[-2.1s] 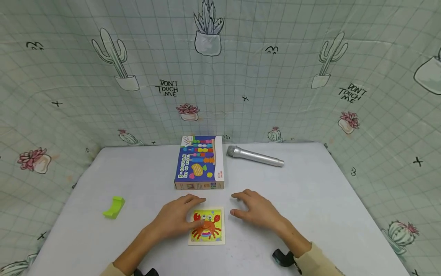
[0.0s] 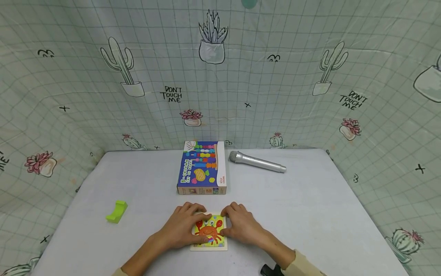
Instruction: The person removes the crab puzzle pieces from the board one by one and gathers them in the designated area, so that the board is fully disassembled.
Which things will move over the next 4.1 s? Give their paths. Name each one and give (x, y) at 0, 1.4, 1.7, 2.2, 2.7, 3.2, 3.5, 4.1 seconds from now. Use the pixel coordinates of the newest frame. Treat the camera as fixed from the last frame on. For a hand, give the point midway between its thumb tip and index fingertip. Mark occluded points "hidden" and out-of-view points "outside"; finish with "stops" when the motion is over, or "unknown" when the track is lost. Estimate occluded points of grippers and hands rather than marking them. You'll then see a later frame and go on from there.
right hand: (223, 224) (222, 223) (222, 223) (221, 223) (222, 218) (223, 217) (224, 217) (231, 212)

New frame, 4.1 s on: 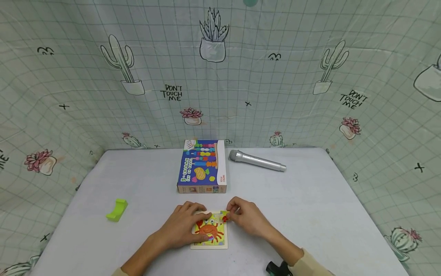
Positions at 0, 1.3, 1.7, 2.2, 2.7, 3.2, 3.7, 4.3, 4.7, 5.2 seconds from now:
yellow puzzle piece with red crab claw: (225, 217) (260, 205) (263, 207) stops
right hand: (231, 211) (263, 200) (265, 203) (266, 205) (265, 205) (265, 205) (263, 202) (233, 212) (221, 219) (219, 220)

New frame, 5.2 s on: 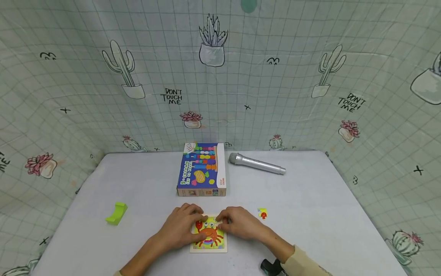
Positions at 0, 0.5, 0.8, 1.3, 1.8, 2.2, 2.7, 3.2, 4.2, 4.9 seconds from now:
yellow puzzle piece with crab eyes: (209, 222) (209, 222) (209, 222) (209, 222) (209, 222) (209, 222) (209, 222) (209, 222) (209, 222) (222, 213)
right hand: (219, 223) (218, 222) (218, 221) (218, 220) (218, 220) (218, 220) (218, 220) (218, 220) (218, 220) (231, 211)

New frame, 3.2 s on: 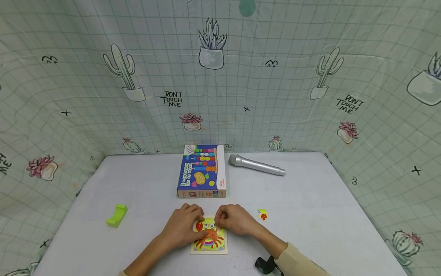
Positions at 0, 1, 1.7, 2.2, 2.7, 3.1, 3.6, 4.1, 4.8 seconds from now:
yellow puzzle piece with crab eyes: (209, 223) (209, 223) (222, 214) (242, 209) (248, 213) stops
right hand: (218, 221) (218, 221) (231, 213) (250, 207) (256, 211) (258, 211) (258, 213) (258, 212) (259, 206)

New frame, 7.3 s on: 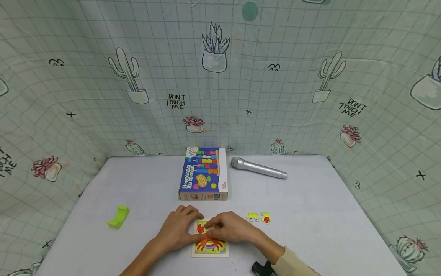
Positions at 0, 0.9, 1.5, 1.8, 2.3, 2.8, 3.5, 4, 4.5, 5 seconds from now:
right hand: (208, 230) (208, 229) (207, 225) (207, 227) (208, 227) (208, 228) (208, 222) stops

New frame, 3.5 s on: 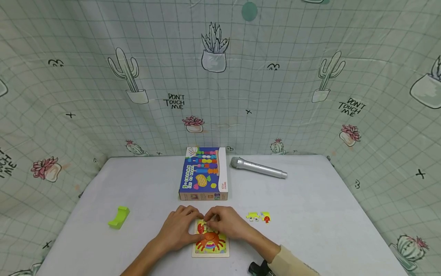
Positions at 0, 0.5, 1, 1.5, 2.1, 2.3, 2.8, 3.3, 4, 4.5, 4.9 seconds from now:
yellow puzzle piece with red crab claw: (201, 227) (201, 227) (201, 227) (202, 227) (223, 220) (234, 219) (241, 218) stops
right hand: (208, 222) (206, 219) (206, 219) (206, 220) (227, 213) (236, 213) (244, 212) stops

